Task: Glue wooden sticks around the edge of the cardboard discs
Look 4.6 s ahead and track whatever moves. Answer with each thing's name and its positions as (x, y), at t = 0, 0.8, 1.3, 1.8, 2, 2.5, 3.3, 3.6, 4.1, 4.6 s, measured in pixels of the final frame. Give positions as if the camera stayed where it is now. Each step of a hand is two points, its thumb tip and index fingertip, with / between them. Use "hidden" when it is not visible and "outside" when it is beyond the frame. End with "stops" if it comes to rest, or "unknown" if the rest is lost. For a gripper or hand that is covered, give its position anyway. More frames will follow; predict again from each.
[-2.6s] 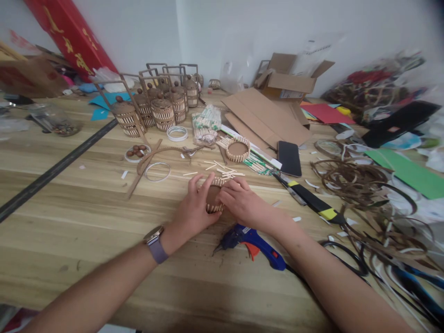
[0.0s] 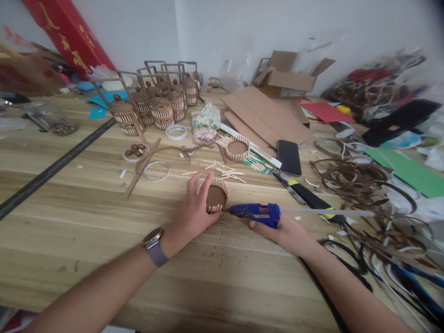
blue hot glue gun: (258, 214) (257, 216) (257, 217) (256, 218) (256, 218) (268, 213) (248, 228) stops
short wooden stick: hidden hidden hidden hidden hidden hidden hidden (238, 181) (242, 184) (226, 202)
right hand: (250, 221)/(244, 217) (249, 221)/(242, 216) (248, 222)/(244, 219) (249, 223)/(245, 221) (248, 223)/(245, 220) (257, 224)/(258, 230) (250, 188)/(252, 190) (245, 182)/(243, 185) (252, 182)/(249, 185) (235, 200)/(228, 205)

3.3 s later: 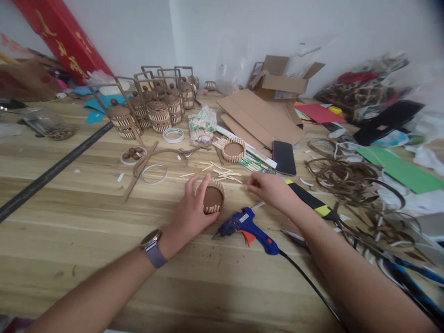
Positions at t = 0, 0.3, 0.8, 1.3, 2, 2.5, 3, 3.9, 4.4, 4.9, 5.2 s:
blue hot glue gun: (244, 225) (244, 225) (244, 225) (244, 225) (244, 225) (244, 225) (244, 225) (244, 225) (274, 199) (257, 214) (254, 216)
short wooden stick: hidden (235, 181) (239, 185) (223, 203) hidden hidden hidden hidden hidden hidden hidden
right hand: (247, 188)/(248, 190) (242, 183)/(240, 186) (249, 182)/(245, 185) (232, 200)/(225, 205) (222, 203)/(214, 204) (222, 202)/(216, 204) (224, 200)/(218, 205) (258, 242)/(262, 238) (269, 223)/(271, 216) (248, 223)/(250, 227) (246, 224)/(244, 225)

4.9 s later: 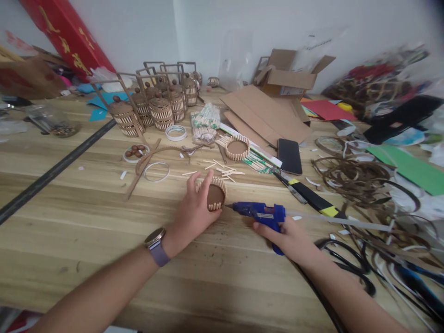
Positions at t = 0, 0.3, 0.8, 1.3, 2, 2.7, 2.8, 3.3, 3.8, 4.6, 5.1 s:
blue hot glue gun: (262, 215) (259, 217) (255, 217) (255, 217) (262, 210) (255, 234) stops
short wooden stick: hidden hidden hidden hidden hidden hidden hidden (226, 172) (227, 203) (223, 198) hidden
right hand: (251, 223)/(254, 228) (249, 225)/(247, 225) (248, 224)/(243, 223) (248, 224)/(241, 222) (250, 218)/(250, 221) (252, 205)/(260, 210) (245, 190)/(247, 193) (231, 175)/(229, 179) (232, 201)/(229, 202) (223, 200)/(222, 203) (224, 198)/(221, 201)

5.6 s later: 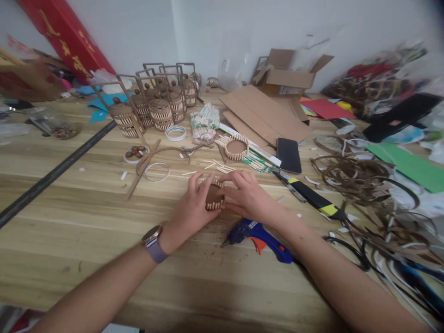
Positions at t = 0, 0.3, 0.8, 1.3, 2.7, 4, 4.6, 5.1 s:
blue hot glue gun: (255, 232) (255, 232) (253, 225) (266, 210) (253, 215) (262, 226) (255, 229) (255, 229)
right hand: (223, 200)/(218, 194) (252, 214)/(261, 221) (270, 241)/(272, 238) (254, 218)/(254, 219) (244, 220)/(240, 215) (259, 232)/(262, 243) (249, 183)/(247, 185) (247, 178)/(245, 180)

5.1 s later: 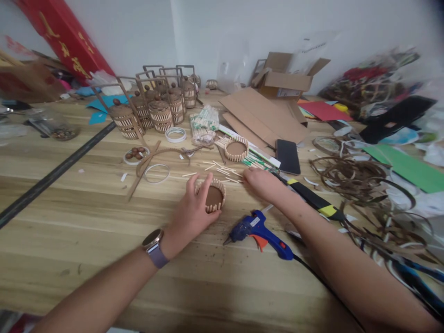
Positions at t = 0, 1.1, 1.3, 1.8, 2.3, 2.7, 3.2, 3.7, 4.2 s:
short wooden stick: (241, 177) (233, 196) (230, 197) (226, 204) hidden hidden hidden hidden hidden
right hand: (247, 179)/(245, 181) (235, 196)/(231, 200) (232, 199)/(227, 202) (231, 198)/(226, 203) (227, 198)/(218, 205) (222, 200)/(218, 203) (222, 200)/(221, 201) stops

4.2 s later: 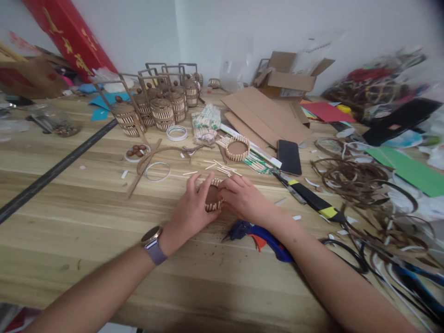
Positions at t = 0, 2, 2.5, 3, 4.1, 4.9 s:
cardboard disc rimmed with wooden sticks: (211, 194) (211, 197) (208, 195) (241, 181) (267, 174) (267, 174)
blue hot glue gun: (255, 232) (255, 232) (255, 232) (255, 232) (264, 228) (277, 231)
small pile of wooden sticks: (221, 168) (221, 168) (221, 168) (221, 168) (216, 161) (206, 160)
left hand: (215, 208)/(213, 173) (207, 209)/(211, 171) (205, 204)/(213, 194) (241, 191)/(242, 193) (232, 186)/(234, 170) (202, 241)/(207, 203)
right hand: (222, 199)/(220, 199) (281, 297)/(278, 281) unknown

